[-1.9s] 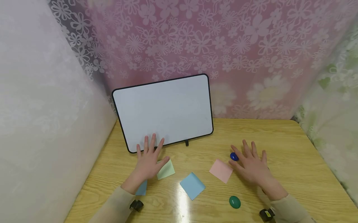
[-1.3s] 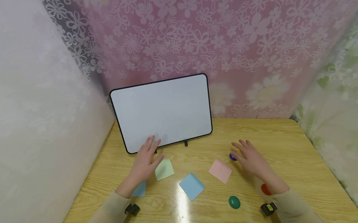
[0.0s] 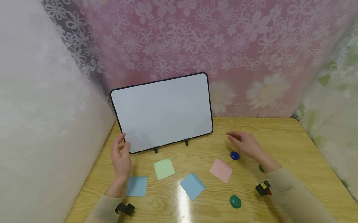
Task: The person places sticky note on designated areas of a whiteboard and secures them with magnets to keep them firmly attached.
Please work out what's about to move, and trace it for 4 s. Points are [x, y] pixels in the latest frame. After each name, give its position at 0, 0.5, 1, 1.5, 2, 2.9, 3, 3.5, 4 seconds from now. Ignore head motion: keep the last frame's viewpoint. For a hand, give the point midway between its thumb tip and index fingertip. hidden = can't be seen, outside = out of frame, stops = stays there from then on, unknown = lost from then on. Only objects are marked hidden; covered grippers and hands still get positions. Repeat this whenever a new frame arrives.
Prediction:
black-framed whiteboard: [164, 112] [164, 112] [164, 112] [164, 112] [164, 112] [166, 113] [167, 113] [172, 112] [179, 112]
left hand: [131, 138] [124, 134] [125, 132] [127, 134] [128, 135] [129, 135] [130, 135] [135, 133] [140, 130]
right hand: [231, 135] [225, 125] [219, 115] [216, 114] [215, 118] [217, 120] [217, 120] [223, 122] [229, 123]

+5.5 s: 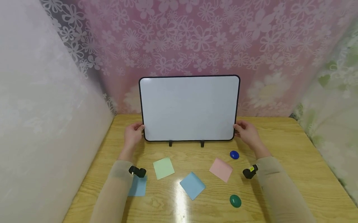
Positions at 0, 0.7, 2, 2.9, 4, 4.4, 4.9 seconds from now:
left hand: [148, 124] [149, 123] [151, 128] [149, 140] [153, 159] [151, 167] [149, 173]
right hand: [237, 124] [239, 126] [241, 130] [248, 146] [258, 156] [260, 159] [262, 162]

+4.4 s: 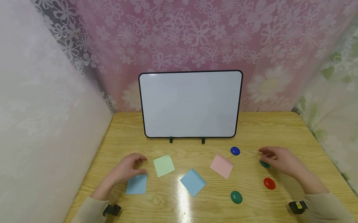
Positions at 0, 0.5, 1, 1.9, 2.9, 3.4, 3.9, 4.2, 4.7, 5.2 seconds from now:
blue sticky note: [136, 184] [136, 184] [136, 184] [137, 184] [137, 182] [140, 177] [141, 171] [142, 171] [141, 172] [141, 169]
left hand: [151, 165] [149, 171] [148, 174] [146, 176] [145, 174] [147, 167] [145, 161] [145, 160] [145, 162] [144, 158]
right hand: [261, 155] [263, 159] [264, 163] stops

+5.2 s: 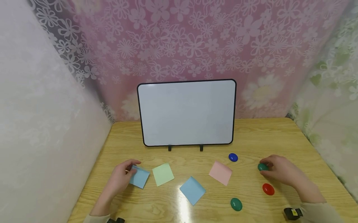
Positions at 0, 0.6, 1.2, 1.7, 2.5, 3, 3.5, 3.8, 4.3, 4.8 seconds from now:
blue sticky note: [139, 177] [141, 173] [142, 168] [145, 164] [150, 160] [155, 156] [157, 157] [158, 157] [161, 154] [164, 152]
round green magnet: [263, 167] [260, 163] [257, 159] [254, 154] [245, 148] [241, 143] [241, 144] [240, 144] [236, 143] [223, 141]
left hand: [143, 166] [142, 163] [143, 160] [144, 157] [150, 151] [154, 149] [156, 149] [157, 149] [161, 145] [162, 144]
right hand: [263, 168] [259, 163] [257, 160] [255, 155] [248, 148] [242, 144] [242, 144] [242, 144] [237, 143] [225, 142]

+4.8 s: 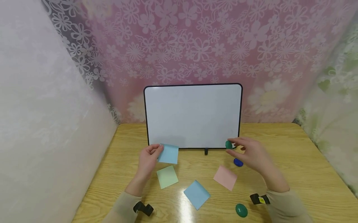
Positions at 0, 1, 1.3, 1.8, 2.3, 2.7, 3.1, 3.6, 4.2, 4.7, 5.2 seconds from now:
blue sticky note: [168, 154] [171, 150] [171, 146] [172, 142] [172, 138] [174, 134] [175, 131] [176, 127] [174, 117] [172, 111] [170, 106]
round green magnet: [229, 145] [210, 146] [207, 143] [203, 139] [201, 133] [198, 130] [192, 127] [186, 123] [179, 112] [176, 104] [172, 99]
left hand: [167, 147] [169, 144] [169, 140] [169, 135] [169, 132] [171, 127] [173, 125] [174, 121] [172, 110] [171, 104] [167, 99]
right hand: [230, 146] [212, 147] [208, 144] [206, 140] [204, 134] [200, 131] [195, 128] [189, 123] [182, 112] [179, 105] [175, 100]

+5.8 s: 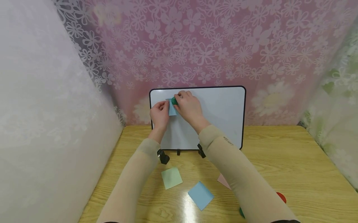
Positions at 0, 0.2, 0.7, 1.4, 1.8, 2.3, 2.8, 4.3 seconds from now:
left hand: [172, 101] [171, 101] [170, 100] [171, 101] [171, 101] [171, 101] [168, 103] [177, 127]
right hand: [178, 101] [178, 101] [177, 101] [176, 100] [176, 100] [177, 99] [179, 100] [190, 124]

